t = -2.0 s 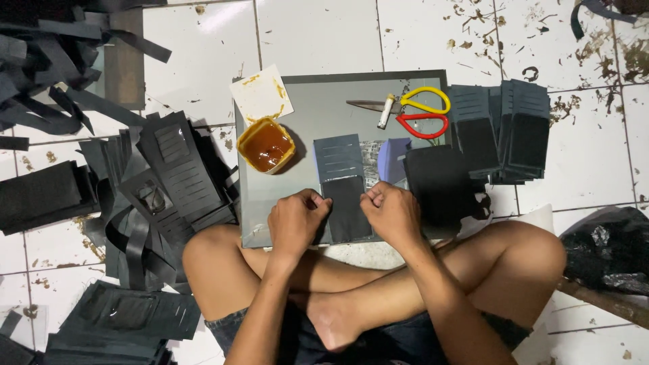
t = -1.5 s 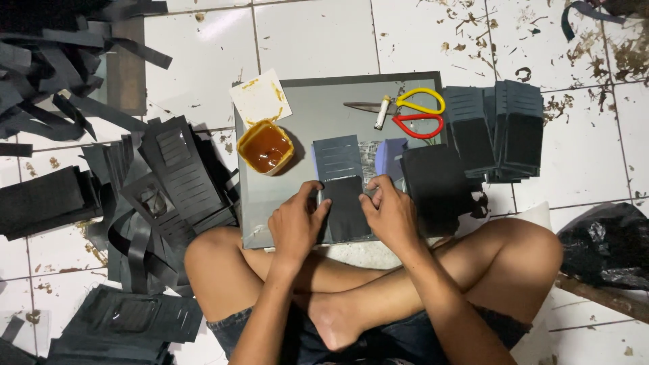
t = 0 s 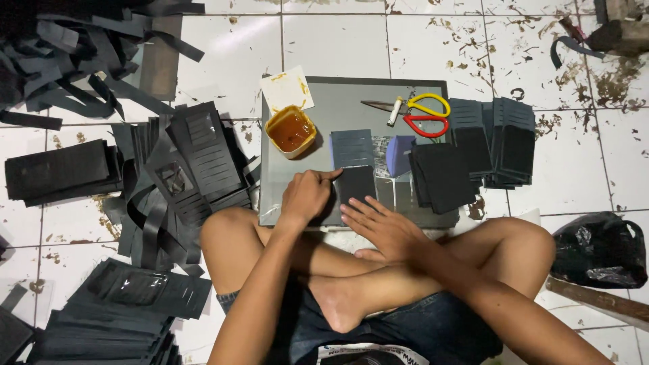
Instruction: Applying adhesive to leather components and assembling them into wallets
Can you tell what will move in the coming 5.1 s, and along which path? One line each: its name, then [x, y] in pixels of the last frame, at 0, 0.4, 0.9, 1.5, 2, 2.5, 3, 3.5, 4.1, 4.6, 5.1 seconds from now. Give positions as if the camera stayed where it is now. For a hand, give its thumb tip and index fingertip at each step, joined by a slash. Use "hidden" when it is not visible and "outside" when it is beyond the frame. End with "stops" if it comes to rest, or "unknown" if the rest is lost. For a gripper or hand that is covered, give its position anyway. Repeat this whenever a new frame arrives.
left hand: [323, 183]/[338, 176] [324, 185]/[339, 178] [324, 183]/[338, 177] [326, 189]/[341, 175] [334, 185]/[338, 178] [337, 189]/[338, 177] stops
right hand: [355, 254]/[343, 217] [381, 240]/[368, 201] [344, 236]/[335, 204] [355, 211]/[358, 184] [361, 206]/[360, 184] [373, 244]/[365, 215] [349, 242]/[347, 206] [361, 235]/[368, 202] [344, 201]/[348, 172] [358, 197]/[361, 174] [366, 197]/[366, 175]

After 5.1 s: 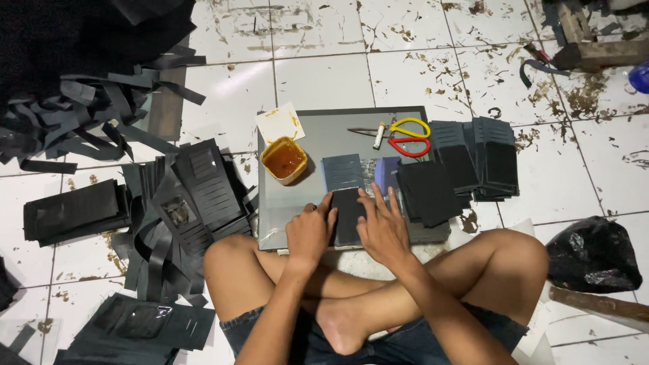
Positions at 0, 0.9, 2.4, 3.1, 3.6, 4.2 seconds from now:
left hand: [335, 213]/[331, 196] [321, 205]/[324, 208] [343, 203]/[353, 192] [332, 214]/[350, 196] stops
right hand: [362, 219]/[360, 198] [355, 285]/[347, 267] [365, 221]/[356, 201] [361, 241]/[347, 217] [368, 271]/[353, 252] [354, 301]/[345, 273]

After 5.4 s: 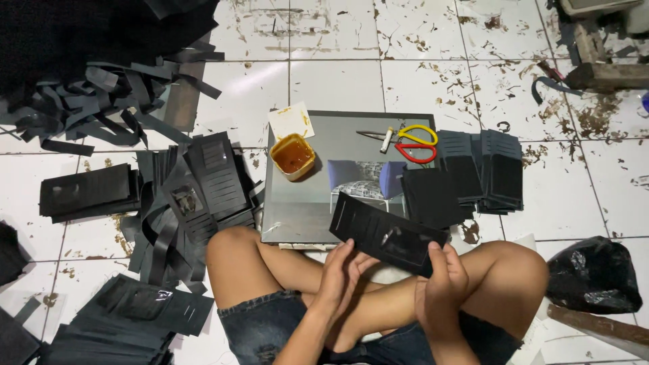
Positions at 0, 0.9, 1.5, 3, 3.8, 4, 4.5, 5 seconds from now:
slotted leather wallet panel with black lining: [387, 235] [350, 255] [351, 262] [348, 269] [343, 266] [347, 270] [347, 271] [342, 269]
left hand: [351, 243]/[364, 243] [352, 260]/[349, 244] [355, 265]/[351, 248] [352, 270]/[349, 251] [347, 268]/[342, 249] [351, 272]/[348, 251] [351, 274]/[347, 250] [346, 267]/[341, 249]
right hand: [435, 248]/[426, 241] [383, 262]/[375, 253] [383, 246]/[378, 247] [377, 250]/[372, 263] [374, 259]/[365, 250] [365, 262]/[367, 274] [369, 257]/[381, 278] [388, 253]/[394, 278]

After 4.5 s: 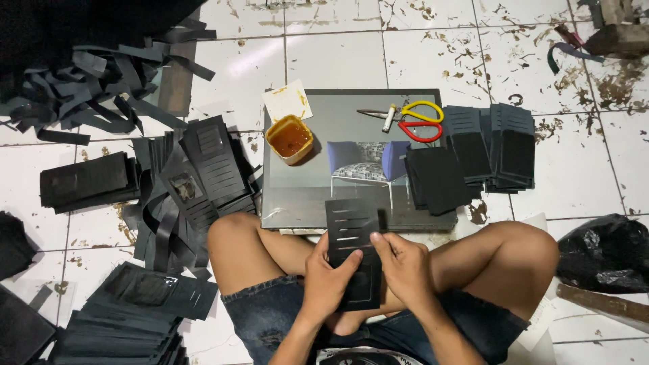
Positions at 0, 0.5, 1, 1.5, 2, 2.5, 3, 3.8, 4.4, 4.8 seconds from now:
right hand: [376, 239]/[388, 260] [396, 234]/[403, 259] [377, 241]/[375, 233] [367, 246]/[373, 237] [403, 235]/[397, 241] [374, 245]/[375, 249] [374, 248]/[373, 244] [372, 247]/[377, 250] [372, 244]/[370, 241] [395, 233]/[390, 256]

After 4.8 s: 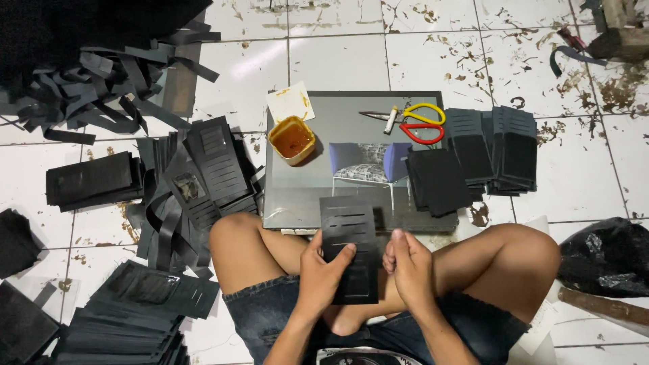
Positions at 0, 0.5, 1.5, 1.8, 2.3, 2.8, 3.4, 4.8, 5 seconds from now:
slotted leather wallet panel with black lining: [349, 249] [373, 217] [348, 228] [388, 241] [383, 255] [412, 232] [487, 162] [523, 147] [523, 147]
slotted leather wallet panel with clear window: [196, 200] [196, 200] [196, 200] [196, 200] hidden hidden hidden [191, 176] [199, 176]
left hand: [352, 249]/[349, 231] [352, 250]/[350, 225] [379, 268]/[385, 262] [380, 248]/[376, 223] [390, 253]/[401, 237] [411, 217]/[416, 218] [334, 217]/[347, 206] [198, 208]/[182, 206] [206, 204]/[181, 202]
right hand: [398, 234]/[392, 257] [370, 249]/[375, 243] [377, 263]/[382, 238] [421, 258]/[419, 237] [440, 259]/[436, 233] [478, 246]/[467, 231] [492, 184]/[500, 181] [332, 249]/[329, 241] [329, 249]/[327, 243]

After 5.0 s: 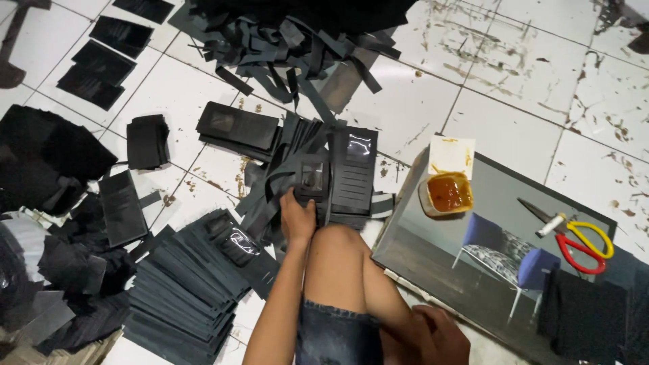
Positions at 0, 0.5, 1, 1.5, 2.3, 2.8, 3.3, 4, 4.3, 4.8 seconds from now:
slotted leather wallet panel with clear window: [313, 172] [305, 189] [476, 342] [500, 300] [493, 295] [502, 287] [505, 280] [499, 269] stops
small white glue applicator: [551, 225] [551, 225] [551, 225] [551, 225] [551, 225] [551, 225] [551, 225] [563, 245] [518, 245] [469, 201]
left hand: [311, 203]/[292, 189] [303, 216]/[298, 210] [441, 336]/[459, 333] [467, 294]/[476, 279] [469, 285]/[482, 265] [470, 296]/[478, 267] [473, 290]/[486, 267] [475, 280]/[488, 258] [475, 276]/[484, 252] [475, 277]/[472, 261]
right hand: [418, 322]/[416, 314] [418, 310]/[414, 298] [507, 351]/[490, 320] [492, 331]/[511, 315] [481, 329]/[507, 314] [491, 329]/[514, 316] [501, 324]/[519, 312] [549, 255]/[555, 252] [515, 266]/[520, 255] [471, 216]/[471, 206]

